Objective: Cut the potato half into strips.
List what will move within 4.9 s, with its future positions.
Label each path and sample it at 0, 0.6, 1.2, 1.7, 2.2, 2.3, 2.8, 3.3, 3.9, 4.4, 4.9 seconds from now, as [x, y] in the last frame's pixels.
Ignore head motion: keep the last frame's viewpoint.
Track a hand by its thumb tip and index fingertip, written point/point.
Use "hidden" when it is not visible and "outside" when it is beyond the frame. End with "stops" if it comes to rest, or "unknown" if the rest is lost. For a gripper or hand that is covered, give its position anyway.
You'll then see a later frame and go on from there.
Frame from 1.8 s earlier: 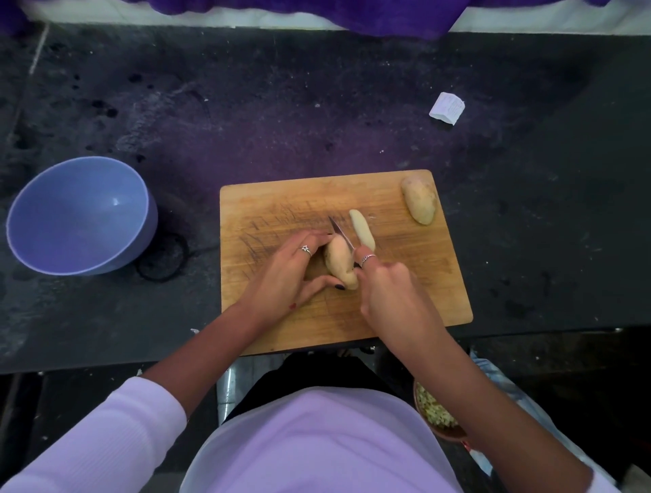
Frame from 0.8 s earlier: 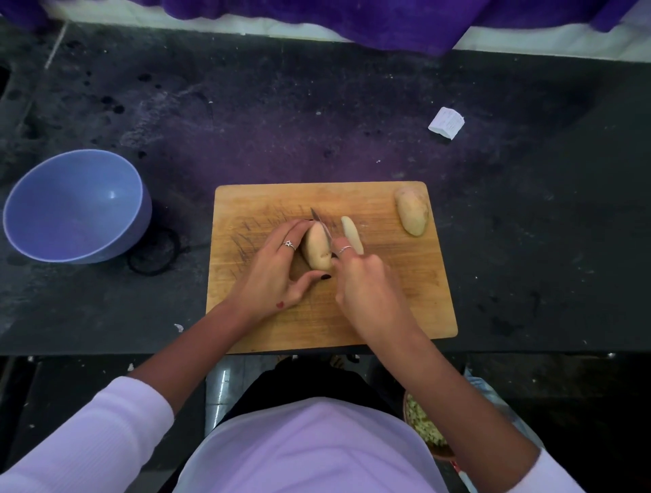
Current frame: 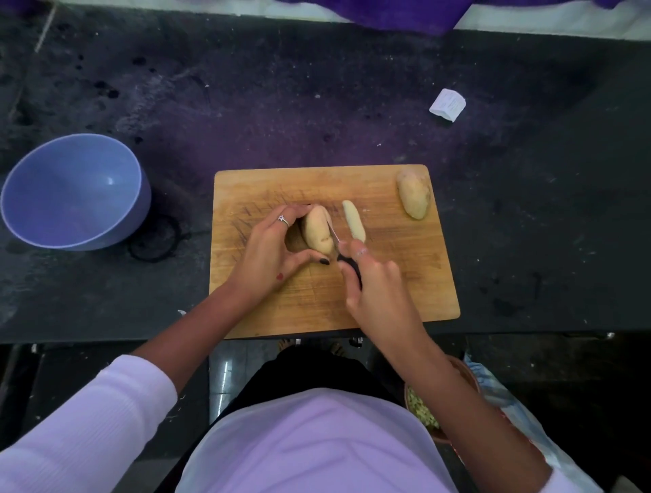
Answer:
black-handled paring knife: [339, 249] [334, 246] [340, 272] [345, 284] [340, 256] [340, 249] [356, 250] [373, 249] [342, 250] [327, 241] [321, 232]
narrow potato slice: [354, 222] [354, 222] [354, 222] [354, 222] [354, 222] [354, 222] [354, 222] [367, 220] stops
wide potato slice: hidden hidden hidden hidden [338, 225] [339, 223] [351, 216] stops
left hand: [329, 255]/[313, 208] [328, 254]/[312, 209] [330, 255]/[314, 208] [329, 256]/[313, 209] [330, 256]/[312, 208] [331, 256]/[313, 207] [333, 256]/[316, 204] [331, 252]/[327, 196] [315, 260]/[307, 206] [314, 256]/[306, 205] [314, 261]/[305, 214]
right hand: [340, 262]/[335, 244] [334, 258]/[329, 242] [340, 282]/[336, 261] [345, 303]/[343, 277] [357, 286]/[339, 248] [356, 295]/[339, 257] [356, 266]/[357, 238] [372, 265]/[370, 242] [342, 264]/[335, 232] [329, 254]/[325, 222] [322, 260]/[322, 223]

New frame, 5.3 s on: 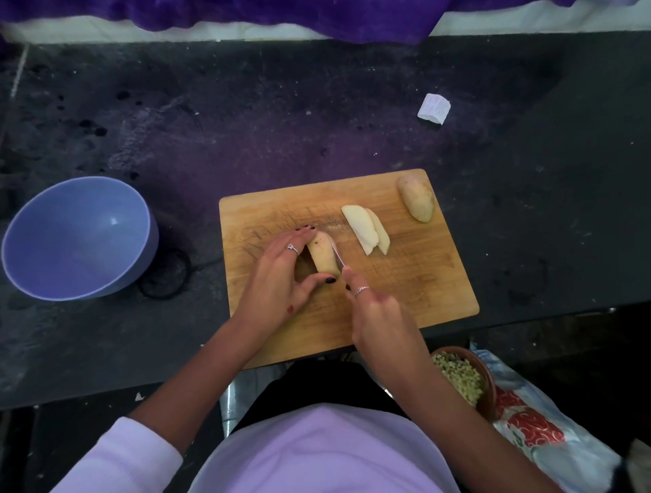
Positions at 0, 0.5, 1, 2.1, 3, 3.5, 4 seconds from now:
black-handled paring knife: [344, 268] [351, 294] [343, 274] [370, 290] [378, 274] [365, 255] [370, 247]
right hand: [353, 325]/[345, 282] [361, 330]/[349, 291] [366, 341]/[349, 288] [372, 307]/[364, 286] [383, 285]/[369, 256] [374, 268]/[363, 258] [375, 263]/[368, 252]

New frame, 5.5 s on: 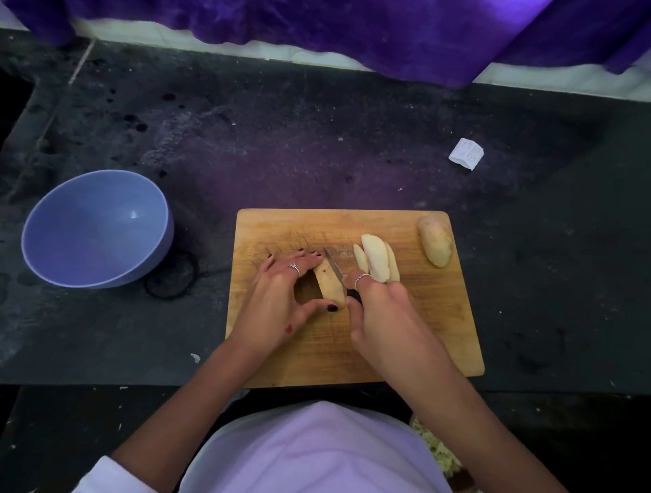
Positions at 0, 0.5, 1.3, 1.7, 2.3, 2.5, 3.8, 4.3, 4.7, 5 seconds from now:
black-handled paring knife: [344, 283] [332, 269] [345, 295] [343, 293] [347, 308] [340, 298] [357, 318] [374, 309] [356, 310] [391, 291]
wide potato slice: [376, 257] [376, 257] [376, 257] [376, 257] [376, 257] [376, 257] [376, 257] [376, 257] [376, 257] [408, 265]
small thin potato slice: [360, 258] [360, 258] [360, 258] [360, 258] [360, 258] [360, 258] [360, 258] [360, 258] [360, 258] [395, 263]
pale potato slice: hidden hidden hidden hidden hidden hidden [349, 289] [347, 289] [346, 285] [384, 267]
left hand: [336, 300]/[322, 247] [331, 296]/[320, 248] [334, 300]/[319, 253] [336, 301]/[319, 252] [335, 300]/[320, 252] [338, 303]/[320, 254] [341, 315]/[338, 275] [345, 323]/[340, 260] [339, 317]/[337, 258] [339, 324]/[334, 263]
right hand: [345, 298]/[338, 272] [341, 298]/[331, 256] [342, 316]/[336, 278] [344, 310]/[337, 278] [341, 320]/[338, 295] [337, 311]/[333, 286] [353, 320]/[347, 290] [373, 315]/[372, 292] [351, 315]/[352, 290] [387, 299]/[388, 273]

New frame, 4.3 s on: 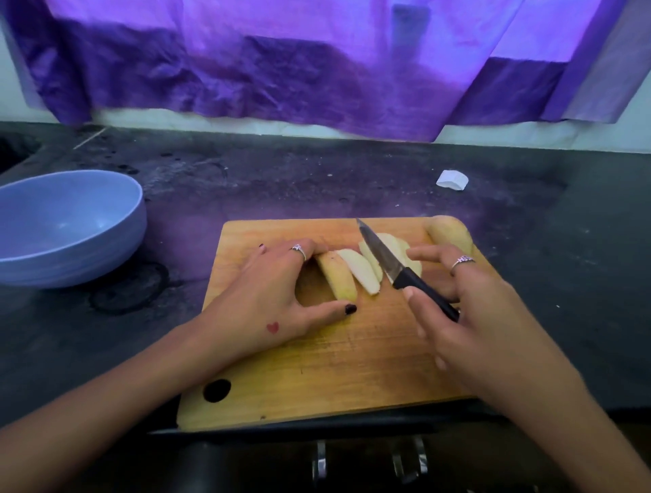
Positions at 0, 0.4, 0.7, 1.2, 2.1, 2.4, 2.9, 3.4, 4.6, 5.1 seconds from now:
black-handled paring knife: [401, 275] [376, 294] [415, 274] [369, 285] [366, 283] [362, 279] [342, 269] [354, 277] [361, 287] [364, 300]
potato half: [338, 276] [335, 277] [336, 280] [337, 281] [338, 279] [337, 280] [338, 282] [338, 281] [347, 288] [348, 292]
wide potato slice: [393, 249] [393, 249] [429, 239] stops
small thin potato slice: [370, 260] [370, 260] [413, 244] stops
pale potato slice: [359, 269] [358, 263] [400, 247] [396, 253] stops
left hand: [364, 307]/[346, 244] [354, 306]/[342, 243] [356, 308]/[339, 250] [354, 306]/[341, 247] [357, 307]/[342, 248] [355, 307]/[341, 246] [354, 306]/[338, 244] [354, 306]/[340, 254] [358, 306]/[363, 249] [355, 307]/[360, 243]
right hand: [401, 286]/[393, 251] [371, 299]/[366, 270] [412, 282]/[406, 255] [368, 286]/[361, 288] [365, 279]/[361, 273] [357, 274]/[358, 272] [335, 283]/[334, 259] [354, 269]/[356, 276] [358, 283]/[360, 286] [355, 300]/[347, 274]

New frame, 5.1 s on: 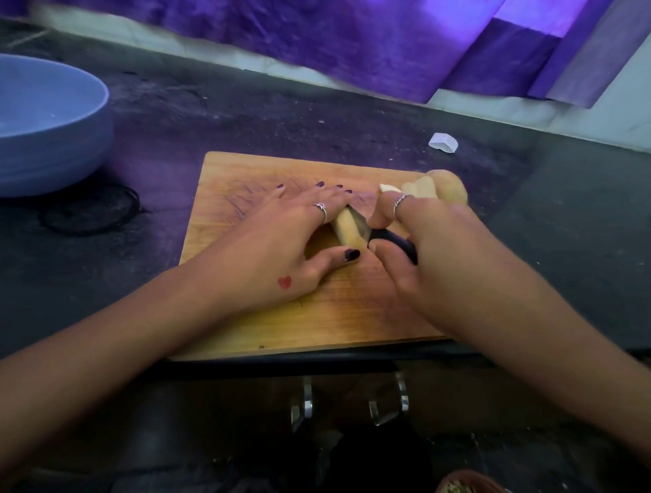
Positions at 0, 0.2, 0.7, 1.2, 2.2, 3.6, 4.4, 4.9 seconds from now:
black-handled paring knife: [370, 234] [367, 238] [390, 251] [367, 231] [407, 277] [403, 246] [418, 240] [387, 213]
potato half: [348, 231] [347, 228] [346, 228] [348, 230] [347, 227] [348, 221] [337, 216] [334, 212]
pale potato slice: hidden hidden hidden hidden hidden [360, 212] [383, 207] [376, 200]
left hand: [357, 245]/[364, 181] [356, 247]/[366, 181] [358, 248]/[361, 195] [361, 252]/[358, 189] [357, 246]/[360, 187] [388, 252]/[361, 191] [364, 249]/[348, 166] [359, 241]/[343, 184]
right hand: [362, 232]/[353, 207] [355, 241]/[348, 225] [388, 248]/[388, 234] [366, 240]/[361, 225] [402, 273]/[409, 274] [393, 244]/[394, 241] [413, 245]/[405, 203] [389, 224]/[388, 224]

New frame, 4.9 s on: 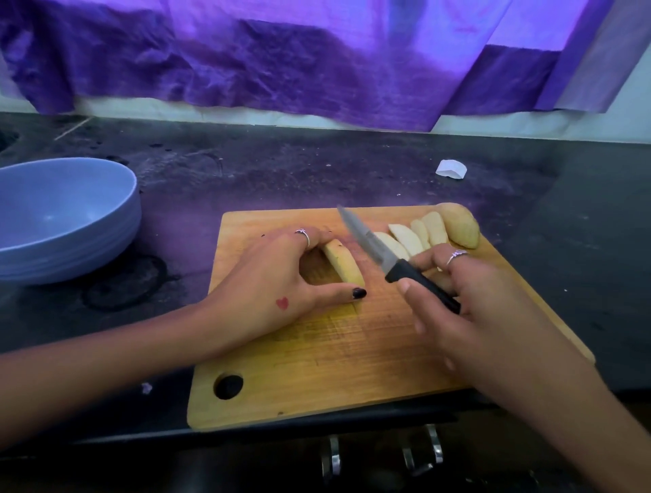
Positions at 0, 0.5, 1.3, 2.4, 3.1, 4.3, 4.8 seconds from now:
black-handled paring knife: [393, 266] [367, 273] [356, 270] [356, 264] [362, 262] [393, 261] [412, 263]
potato half: [344, 263] [342, 265] [338, 264] [344, 269] [349, 269] [373, 265] [380, 266]
left hand: [369, 292]/[350, 233] [372, 295]/[351, 233] [365, 295]/[353, 238] [376, 301]/[331, 240] [388, 297]/[357, 211] [401, 289]/[372, 227] [402, 289]/[384, 233]
right hand: [395, 278]/[394, 277] [361, 276]/[358, 250] [349, 285]/[366, 298] [354, 281]/[333, 237] [354, 263]/[347, 245] [389, 263]/[385, 251] [408, 261]/[410, 255]

